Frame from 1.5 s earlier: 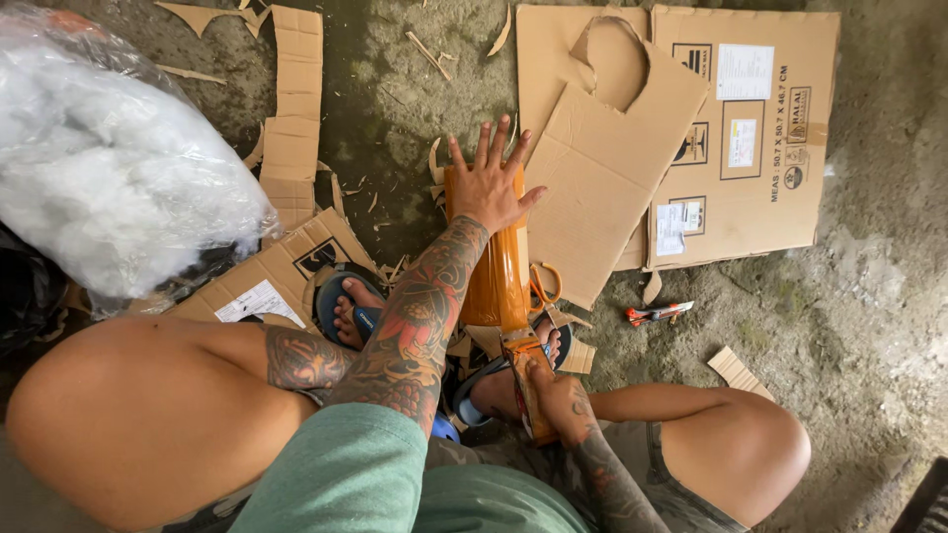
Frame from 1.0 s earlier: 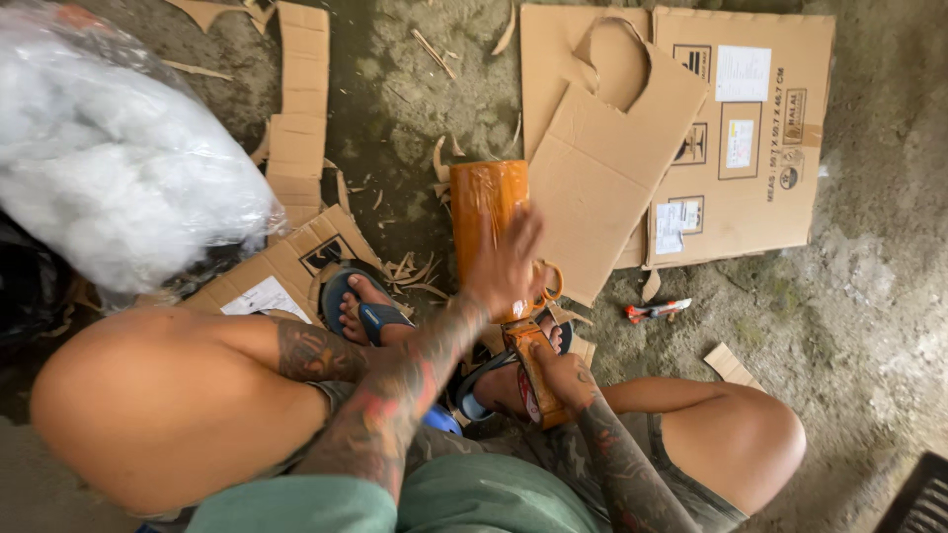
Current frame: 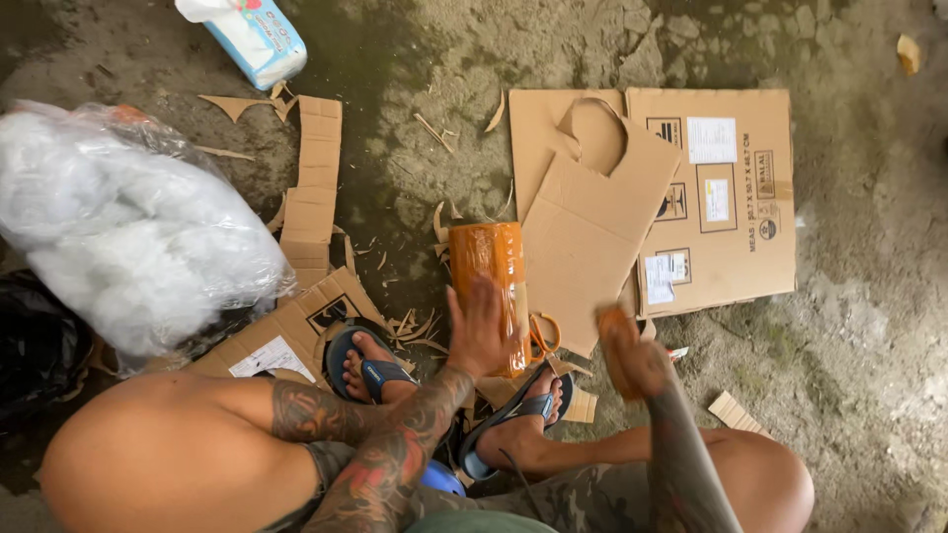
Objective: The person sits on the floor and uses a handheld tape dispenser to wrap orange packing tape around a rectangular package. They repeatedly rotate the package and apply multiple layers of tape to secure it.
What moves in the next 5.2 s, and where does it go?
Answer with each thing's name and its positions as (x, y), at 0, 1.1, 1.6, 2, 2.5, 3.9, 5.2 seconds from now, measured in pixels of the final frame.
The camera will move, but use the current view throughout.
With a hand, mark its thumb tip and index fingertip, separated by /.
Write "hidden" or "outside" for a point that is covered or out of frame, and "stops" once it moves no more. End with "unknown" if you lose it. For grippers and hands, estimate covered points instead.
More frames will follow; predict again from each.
orange tape-wrapped package: (490, 296) (491, 296) (488, 297) (490, 296) (489, 300) (484, 297) (470, 294)
orange handheld tape dispenser: (619, 349) (603, 318) (603, 318) (603, 318) (603, 318) (603, 318) (602, 306)
left hand: (529, 321)/(496, 270) (488, 290)/(469, 258) (494, 293)/(473, 259) (497, 288)/(472, 251) (504, 292)/(476, 252) (443, 273)/(427, 261) (470, 189)/(456, 167)
right hand: (599, 317)/(599, 334) (509, 323)/(515, 322) (515, 308)/(519, 318) (512, 286)/(557, 266) (483, 244)/(516, 210) (483, 340)/(510, 303) (566, 292)/(620, 312)

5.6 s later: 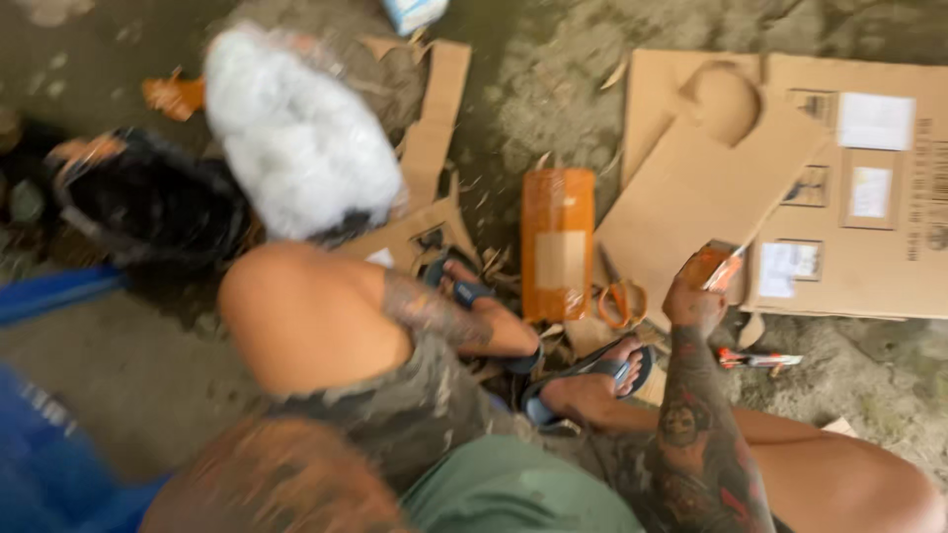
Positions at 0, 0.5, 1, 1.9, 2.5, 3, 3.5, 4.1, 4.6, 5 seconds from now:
orange handheld tape dispenser: (713, 275) (614, 253) (644, 254) (640, 261) (639, 314) (634, 384) (611, 381) (567, 364) (569, 317) (568, 330)
left hand: (658, 468)/(724, 428) (661, 484)/(732, 418) (546, 299)/(543, 230) (564, 332)/(546, 259) (607, 222)/(599, 233) (576, 390)/(615, 353) (540, 404)/(556, 390) (550, 307)/(554, 302) (563, 236)/(563, 237) (569, 235)/(567, 225)
right hand: (673, 260)/(701, 264) (569, 243)/(610, 244) (608, 244)/(646, 250) (605, 255)/(634, 265) (629, 342)/(635, 324) (601, 420)/(636, 385) (574, 423)/(613, 381) (561, 392)/(601, 347) (566, 329)/(580, 334) (560, 328)/(583, 339)

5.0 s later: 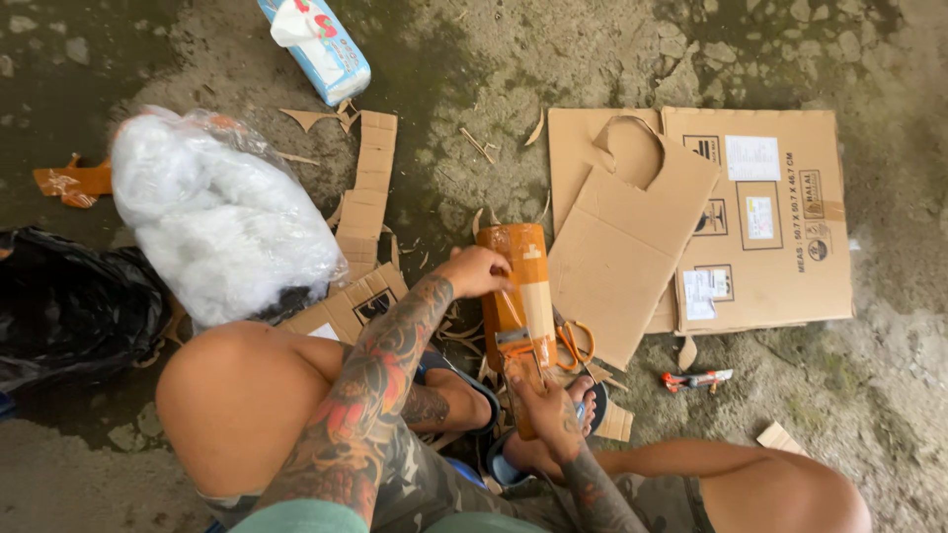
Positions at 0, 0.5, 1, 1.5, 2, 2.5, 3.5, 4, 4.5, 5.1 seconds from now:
orange handheld tape dispenser: (521, 376) (523, 343) (525, 339) (526, 340) (547, 355) (562, 430) (592, 434) (561, 382) (586, 389) (607, 376)
left hand: (510, 284)/(506, 273) (519, 246)/(513, 210) (520, 241)/(510, 213) (535, 237)/(535, 211) (562, 266)/(558, 222) (567, 280)/(562, 229) (578, 362)/(583, 319) (564, 367)/(588, 328) (583, 362)/(590, 312) (529, 288)/(534, 290)
right hand: (513, 375)/(536, 381) (518, 334)/(526, 351) (519, 328)/(532, 349) (520, 327)/(534, 353) (542, 344)/(560, 376) (558, 414)/(574, 452) (565, 381)/(576, 405) (526, 359)/(547, 367) (583, 398)/(594, 398) (622, 396)/(617, 400)

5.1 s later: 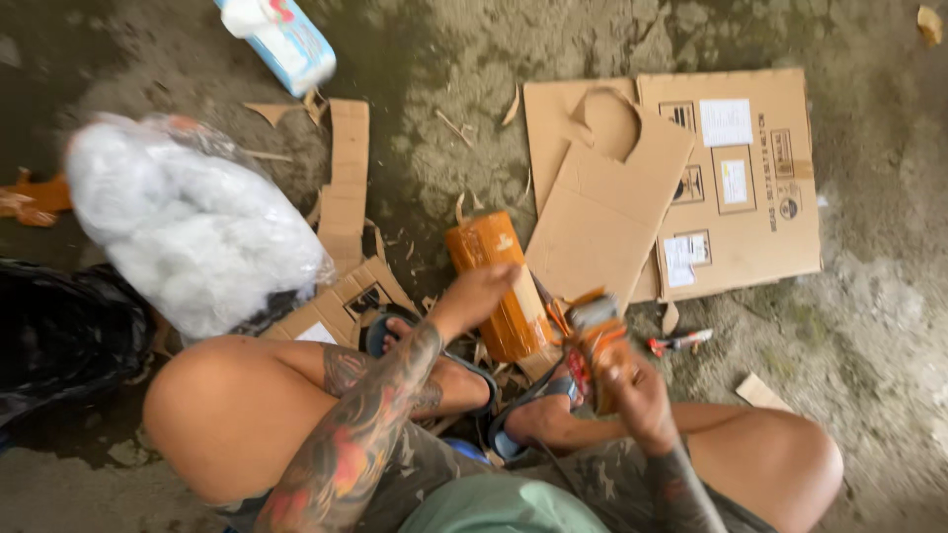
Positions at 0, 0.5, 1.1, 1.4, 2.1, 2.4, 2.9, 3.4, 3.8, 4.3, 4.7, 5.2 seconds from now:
orange handheld tape dispenser: (595, 348) (559, 367) (544, 335) (551, 325) (537, 337) (536, 339) (532, 334) (527, 337) (550, 368) (574, 404) (579, 398) (606, 386)
left hand: (516, 271)/(520, 271) (532, 341)/(533, 327) (509, 274)/(516, 276) (499, 196)/(494, 206) (493, 222)/(488, 214) (485, 226)/(470, 162) (486, 222)/(472, 169) (519, 243)/(501, 202) (530, 255)/(511, 204) (536, 255)/(516, 197) (560, 333)/(559, 296) (551, 349)/(551, 304)
right hand: (611, 366)/(606, 370) (571, 390)/(579, 372) (549, 342)/(560, 342) (553, 323)/(561, 338) (533, 333)/(541, 352) (533, 335)/(543, 351) (528, 331)/(538, 345) (524, 328)/(531, 335) (544, 353)/(559, 374) (569, 379)/(590, 405) (563, 370)/(574, 387) (573, 366)/(586, 376)

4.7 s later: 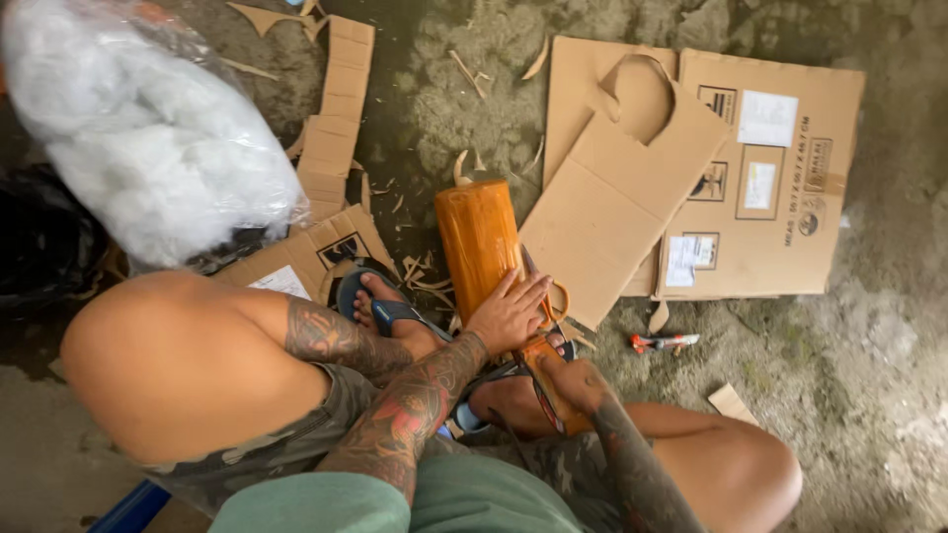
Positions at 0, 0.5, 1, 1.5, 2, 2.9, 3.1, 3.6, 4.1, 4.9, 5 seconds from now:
orange tape-wrapped package: (483, 255) (479, 254) (455, 264) (455, 264) (455, 264) (453, 265) (455, 266) (459, 269) (467, 261) (458, 267) (453, 269)
orange handheld tape dispenser: (552, 385) (581, 377) (554, 318) (529, 315) (500, 297) (482, 303) (483, 308) (515, 389) (538, 388) (651, 287) (674, 303)
left hand: (545, 317)/(551, 278) (533, 331)/(541, 285) (492, 261)/(497, 232) (505, 279)/(503, 279) (471, 180)/(459, 178) (498, 202)/(500, 156) (494, 231)/(488, 183) (499, 233)/(494, 185) (523, 314)/(542, 275) (514, 281)/(484, 222) (465, 235)/(412, 225)
right hand: (541, 354)/(549, 372) (553, 351)/(564, 363) (566, 325)/(554, 324) (537, 335)/(535, 322) (506, 290)/(513, 308) (479, 291)/(497, 313) (482, 297)/(503, 318) (517, 381)/(529, 396) (535, 355)/(557, 375) (634, 279)/(654, 314) (650, 272)/(667, 300)

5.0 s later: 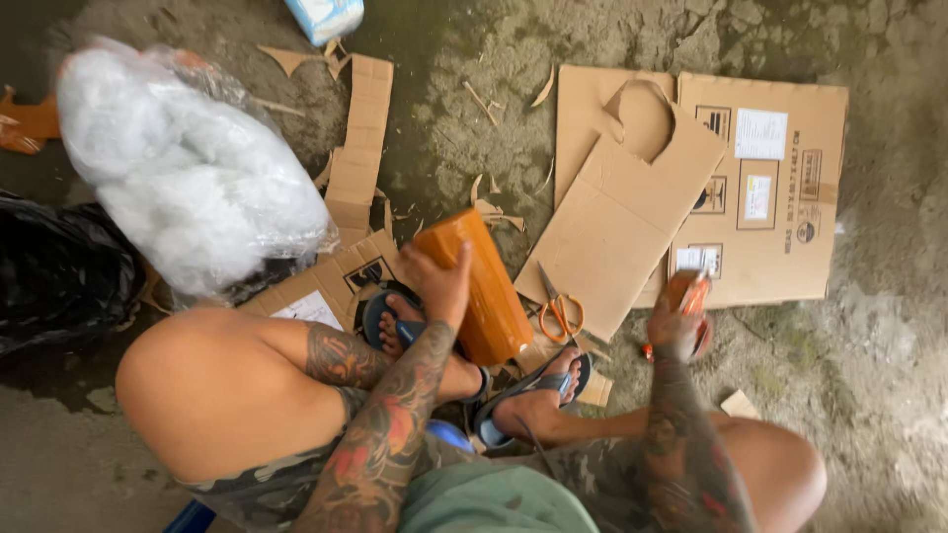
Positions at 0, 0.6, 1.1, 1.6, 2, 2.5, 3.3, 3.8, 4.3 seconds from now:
orange tape-wrapped package: (472, 287) (489, 255) (329, 286) (449, 299) (459, 308) (461, 307) (487, 324) (485, 338) (494, 349)
orange handheld tape dispenser: (684, 311) (638, 329) stops
small cardboard scrap: hidden hidden hidden (515, 325) (522, 241) (472, 299) (490, 303) (498, 285) (463, 336)
square cardboard piece: (532, 357) (532, 357) (528, 347) (525, 337) (524, 294) (523, 236) stops
left hand: (481, 253)/(428, 245) (463, 229)/(458, 234) (269, 250)/(302, 242) (482, 288)/(445, 213) (452, 365)/(422, 263) (430, 355)/(415, 296) (448, 351)/(478, 323) (460, 382)/(482, 357) (499, 445)/(505, 424)
right hand: (660, 282)/(676, 307) (598, 259)/(603, 258) (500, 337)/(497, 323) (522, 314)/(518, 315) (507, 254)/(510, 230) (465, 328)/(453, 301) (484, 334)/(474, 316) (499, 335)/(483, 314) (492, 337)/(469, 333)

